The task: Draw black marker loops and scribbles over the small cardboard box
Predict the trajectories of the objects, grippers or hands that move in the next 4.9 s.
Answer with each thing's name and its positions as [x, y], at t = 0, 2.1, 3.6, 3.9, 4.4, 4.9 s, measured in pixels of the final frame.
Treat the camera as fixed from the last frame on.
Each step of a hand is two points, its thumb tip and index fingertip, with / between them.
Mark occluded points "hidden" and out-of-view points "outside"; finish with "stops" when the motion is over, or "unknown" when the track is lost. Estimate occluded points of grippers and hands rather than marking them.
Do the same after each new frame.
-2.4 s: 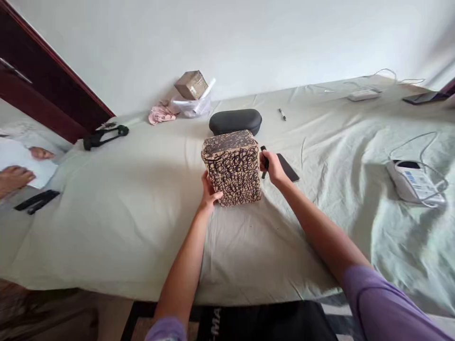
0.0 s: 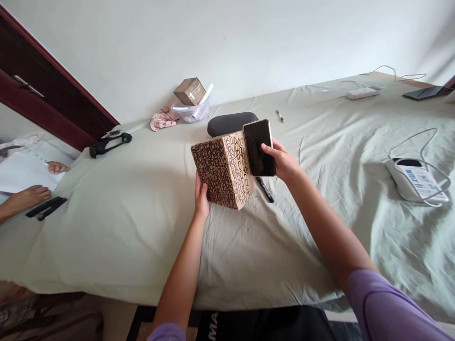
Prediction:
cardboard box with black scribbles: [223, 170] [234, 178] [230, 172] [225, 168] [222, 180] [226, 170]
black smartphone: [259, 148] [265, 142] [272, 163] stops
left hand: [205, 182]/[202, 170] [233, 210]/[208, 172] [227, 195]/[203, 178] [223, 194]/[203, 181] [185, 190]/[180, 165] [205, 187]/[204, 165]
right hand: [259, 146]/[258, 141] [270, 124]/[258, 132] [243, 193]/[237, 138] [245, 193]/[242, 134] unknown

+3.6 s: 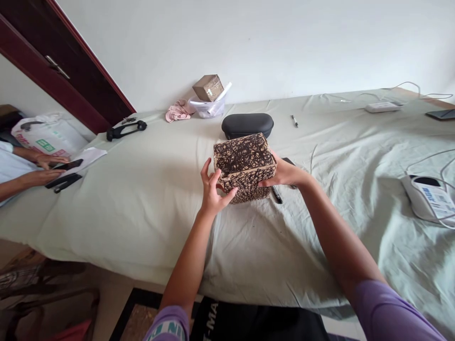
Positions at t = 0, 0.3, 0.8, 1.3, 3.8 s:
cardboard box with black scribbles: [245, 168] [240, 163] [235, 175] [240, 165] [238, 162]
left hand: [238, 190]/[219, 169] [235, 188]/[217, 173] [200, 179]/[196, 155] [219, 179]/[218, 159] [227, 178]/[215, 162]

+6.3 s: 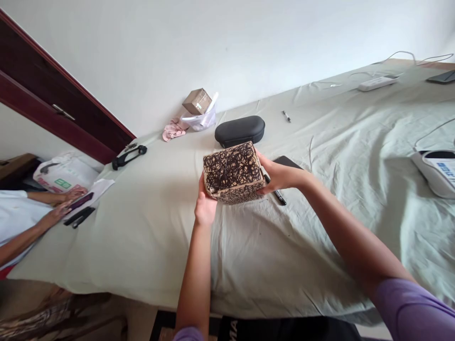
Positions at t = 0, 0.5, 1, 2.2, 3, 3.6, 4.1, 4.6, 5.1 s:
cardboard box with black scribbles: [235, 172] [235, 173] [241, 168] [244, 175] [235, 174] [237, 175] [238, 176] stops
black marker: [278, 196] [278, 196] [278, 196] [277, 177] [295, 129] [299, 139] [326, 142] [310, 153] [311, 152]
left hand: [207, 193]/[206, 171] [215, 172]/[212, 157] [240, 191]/[231, 173] [244, 201]/[234, 183] [230, 195]/[228, 183] [231, 195]/[228, 183] unknown
right hand: [257, 195]/[249, 143] [254, 192]/[252, 141] [271, 178]/[262, 158] [288, 186]/[275, 163] [280, 141]/[285, 131] [270, 144]/[272, 138] [291, 136]/[293, 133] [278, 145]/[280, 149] [280, 139]/[281, 145]

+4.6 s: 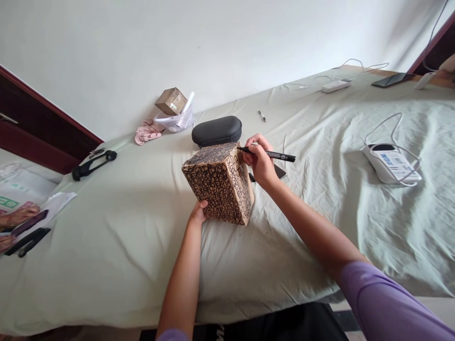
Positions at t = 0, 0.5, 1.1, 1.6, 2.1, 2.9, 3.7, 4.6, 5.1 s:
cardboard box with black scribbles: [218, 179] [219, 181] [217, 174] [219, 173] [221, 173] [224, 173] [224, 172] [219, 172] [227, 182]
black marker: [268, 153] [267, 153] [275, 178] [265, 187] [262, 187] [265, 178] [250, 191] [232, 227] [232, 227]
black marker cap: [252, 177] [252, 177] [252, 177] [252, 177] [252, 177] [271, 158] [257, 180] hidden hidden
right hand: [248, 146]/[250, 149] [248, 140]/[251, 145] [278, 173]/[267, 169] [268, 190]/[264, 184] [263, 188]/[262, 180] [269, 162]/[265, 162] [254, 166]/[256, 180] [246, 177]/[249, 168] [243, 172]/[239, 183]

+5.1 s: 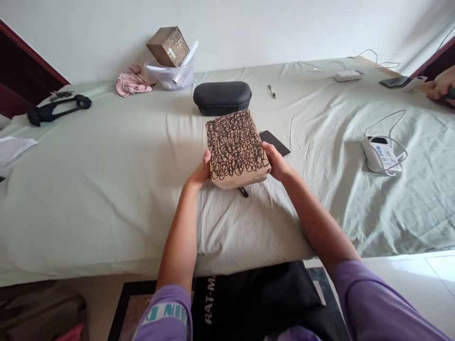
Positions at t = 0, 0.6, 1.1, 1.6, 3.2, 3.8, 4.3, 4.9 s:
cardboard box with black scribbles: [237, 149] [244, 129] [235, 129] [233, 123] [217, 141] [229, 132] [256, 149] [239, 138]
left hand: [207, 151]/[224, 145] [231, 167]/[216, 133] [225, 169]/[213, 132] [205, 150]/[224, 143] [212, 160]/[207, 139] [240, 173]/[206, 129] [239, 187]/[222, 133] [218, 155]/[218, 159]
right hand: [258, 140]/[248, 152] [242, 169]/[268, 121] [243, 172]/[260, 126] [258, 146]/[246, 148] [242, 172]/[242, 143] [238, 162]/[251, 133] unknown

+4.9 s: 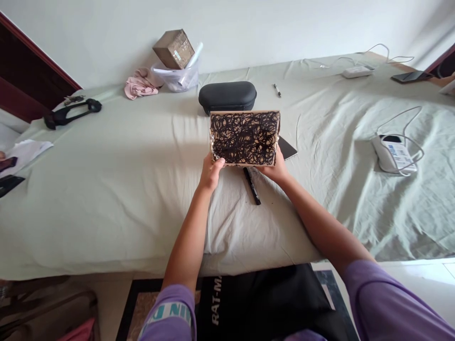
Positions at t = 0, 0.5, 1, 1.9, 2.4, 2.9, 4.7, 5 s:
cardboard box with black scribbles: [245, 138] [240, 127] [230, 134] [248, 143] [246, 141] hidden [242, 145] [242, 143]
black marker: [252, 187] [252, 187] [252, 187] hidden hidden [298, 165] [360, 83] [305, 148]
left hand: [224, 156]/[224, 159] [220, 161]/[210, 130] [224, 154]/[208, 132] [243, 166]/[219, 134] [238, 162]/[220, 133] unknown
right hand: [247, 167]/[260, 131] [246, 168]/[272, 124] [264, 148]/[262, 138] [270, 150]/[267, 152] [265, 153]/[261, 155] [284, 148]/[272, 142] [301, 87]/[297, 95] [291, 147]/[286, 139]

